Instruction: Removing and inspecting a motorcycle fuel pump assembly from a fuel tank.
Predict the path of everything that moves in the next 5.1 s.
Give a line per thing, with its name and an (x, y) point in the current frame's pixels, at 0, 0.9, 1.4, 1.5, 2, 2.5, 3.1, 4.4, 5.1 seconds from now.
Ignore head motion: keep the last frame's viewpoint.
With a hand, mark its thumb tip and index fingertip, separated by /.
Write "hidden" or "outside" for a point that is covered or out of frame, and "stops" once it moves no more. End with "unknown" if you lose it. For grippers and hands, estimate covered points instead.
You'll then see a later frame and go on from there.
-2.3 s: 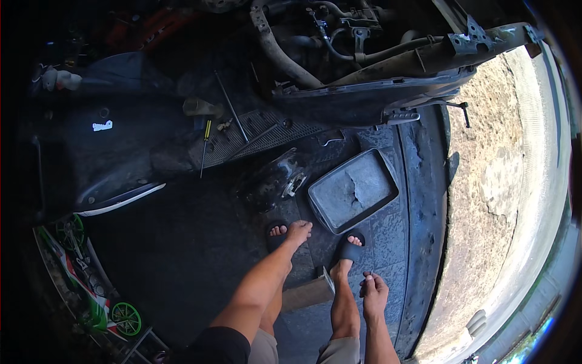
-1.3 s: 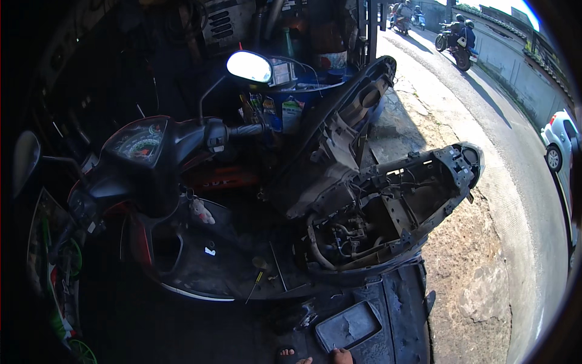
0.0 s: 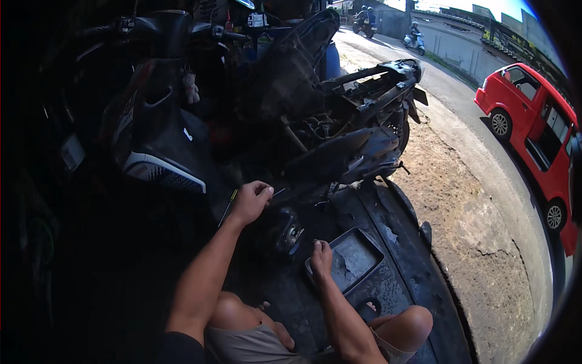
black fuel tank with pump assembly: (277, 233) (282, 237) (287, 240) (287, 240) (284, 244) (286, 245) (287, 247) (288, 246) (284, 244)
metal hex key: (321, 246) (275, 268) (280, 272) (282, 271) (296, 252) (299, 254) (298, 251) (296, 249) (299, 246)
left hand: (271, 188)/(271, 190) (270, 215)/(261, 213) (279, 222)/(268, 222) (279, 221)/(268, 223) (278, 210)/(271, 208) (281, 215)/(278, 215) (277, 213)/(273, 214) (278, 214)/(275, 214) (273, 212)/(267, 210)
right hand: (318, 241)/(315, 241) (285, 253)/(281, 258) (292, 256)/(286, 260) (294, 255)/(288, 259) (300, 250)/(298, 257) (301, 255)/(300, 257) (302, 250)/(299, 255) (295, 252)/(288, 258) (305, 246)/(301, 249)

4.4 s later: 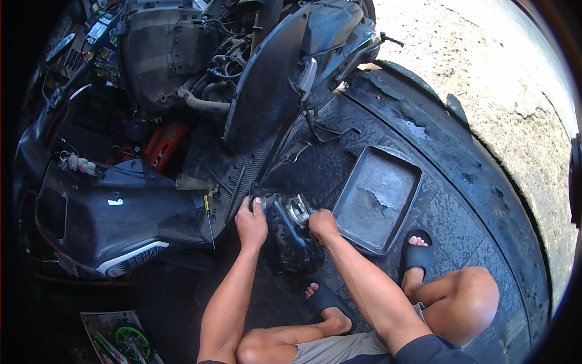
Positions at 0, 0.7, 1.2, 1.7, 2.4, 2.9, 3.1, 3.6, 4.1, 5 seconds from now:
metal hex key: (308, 211) (309, 208) (306, 200) (304, 202) (315, 198) (316, 197) (317, 198) (324, 199) (327, 199) (321, 177)
left hand: (256, 197)/(254, 197) (249, 198)/(244, 196) (264, 197)/(260, 196) (261, 198)/(260, 195) (262, 199)/(261, 196) (264, 199)/(263, 193) (265, 198)/(264, 193) (270, 195)/(268, 189) (273, 196)/(270, 189) (281, 196)/(278, 188)
right hand: (309, 215)/(305, 226) (315, 205)/(314, 208) (308, 195)/(307, 198) (306, 198)/(305, 199) (328, 187)/(316, 198) (332, 188)/(319, 198) (334, 187)/(320, 197) (340, 187)/(326, 196) (336, 173)/(324, 184) (320, 184)/(320, 181)

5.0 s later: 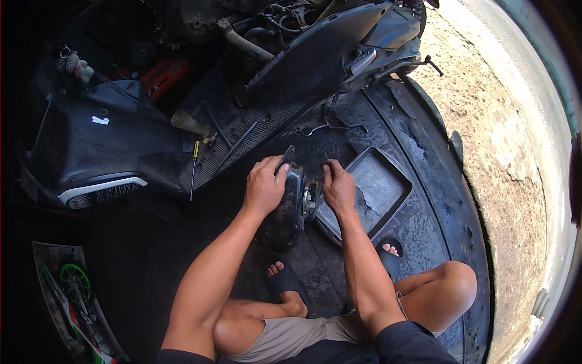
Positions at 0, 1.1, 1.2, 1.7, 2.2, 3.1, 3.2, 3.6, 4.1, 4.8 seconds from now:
black fuel tank with pump assembly: (286, 205) (287, 209) (287, 208) (288, 210) (288, 211) (291, 217) (292, 215) (287, 214) (279, 204) (272, 191)
metal hex key: (326, 160) (324, 198) (324, 197) (321, 201) (319, 203) (322, 185) (323, 181) (322, 184) (327, 187) (315, 186)
left hand: (285, 165)/(283, 157) (290, 166)/(287, 157) (292, 166)/(288, 158) (293, 167)/(290, 159) (293, 167)/(290, 159) (298, 167)/(294, 161) (298, 165)/(295, 157) (291, 162)/(287, 154) (283, 156)/(280, 149) (273, 145)/(258, 140)
right hand: (323, 166)/(323, 163) (328, 207)/(324, 202) (327, 207)/(324, 202) (320, 210)/(317, 207) (318, 207)/(310, 208) (325, 184)/(324, 193) (326, 180)/(325, 191) (324, 183)/(321, 195) (345, 183)/(335, 184) (322, 186)/(316, 182)

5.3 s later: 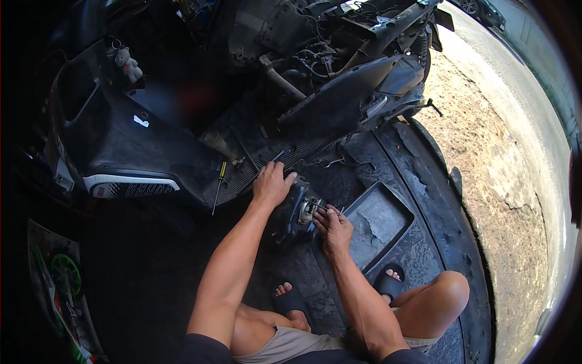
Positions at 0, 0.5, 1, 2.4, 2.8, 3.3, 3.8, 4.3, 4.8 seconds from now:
metal hex key: (327, 209) (336, 205) (336, 210) (341, 206) (340, 206) (338, 205) (336, 209) (325, 226) (323, 226)
left hand: (293, 173)/(280, 168) (307, 191)/(310, 196) (328, 199)/(335, 202) (330, 200)/(334, 198) (330, 201)/(335, 199) (326, 199)/(333, 199) (321, 202)/(331, 201) (315, 227)/(319, 225) (310, 222)/(314, 222)
right hand: (331, 209)/(327, 205) (335, 205)/(331, 208) (343, 201)/(338, 216) (336, 205)/(345, 205) (335, 205)/(345, 204) (331, 205)/(339, 207) (341, 215)/(344, 210) (329, 229)/(334, 229) (325, 228)/(328, 226)

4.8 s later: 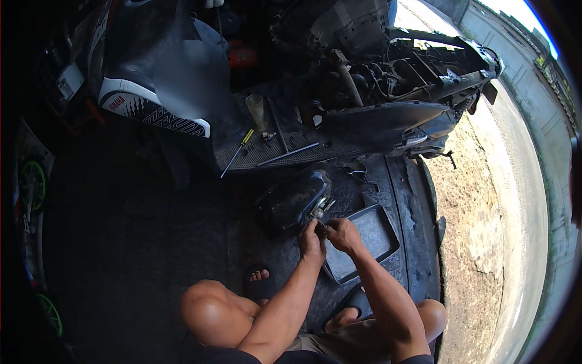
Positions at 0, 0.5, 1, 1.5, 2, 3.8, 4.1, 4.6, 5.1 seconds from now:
right hand: (326, 228)/(328, 227) (332, 228)/(336, 237) (333, 236)/(346, 236) (334, 238)/(338, 234) (329, 228)/(336, 231) (326, 227)/(335, 229) stops

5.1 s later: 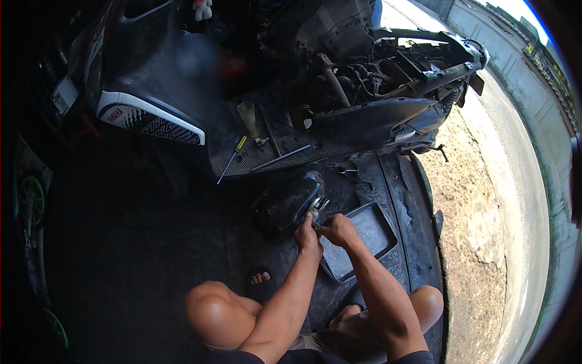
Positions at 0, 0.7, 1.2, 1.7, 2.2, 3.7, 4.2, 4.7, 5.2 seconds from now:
metal hex key: (317, 227) (316, 229) (318, 224) (323, 233) (317, 231) (319, 229) (317, 227) (324, 211) (327, 211)
left hand: (308, 213)/(312, 214) (308, 222)/(311, 225) (311, 219)/(313, 221) (315, 221)/(317, 224) (308, 213)/(309, 217) (314, 218)/(315, 221) (306, 216)/(310, 218) (311, 218)/(315, 217) (320, 208)/(322, 208)
right hand: (317, 227)/(325, 228) (322, 230)/(324, 229) (321, 224)/(323, 226) (326, 233)/(329, 235) (321, 233)/(319, 229) (322, 229)/(330, 230) (320, 229)/(326, 229) (328, 217)/(330, 215) (328, 211)/(329, 213)

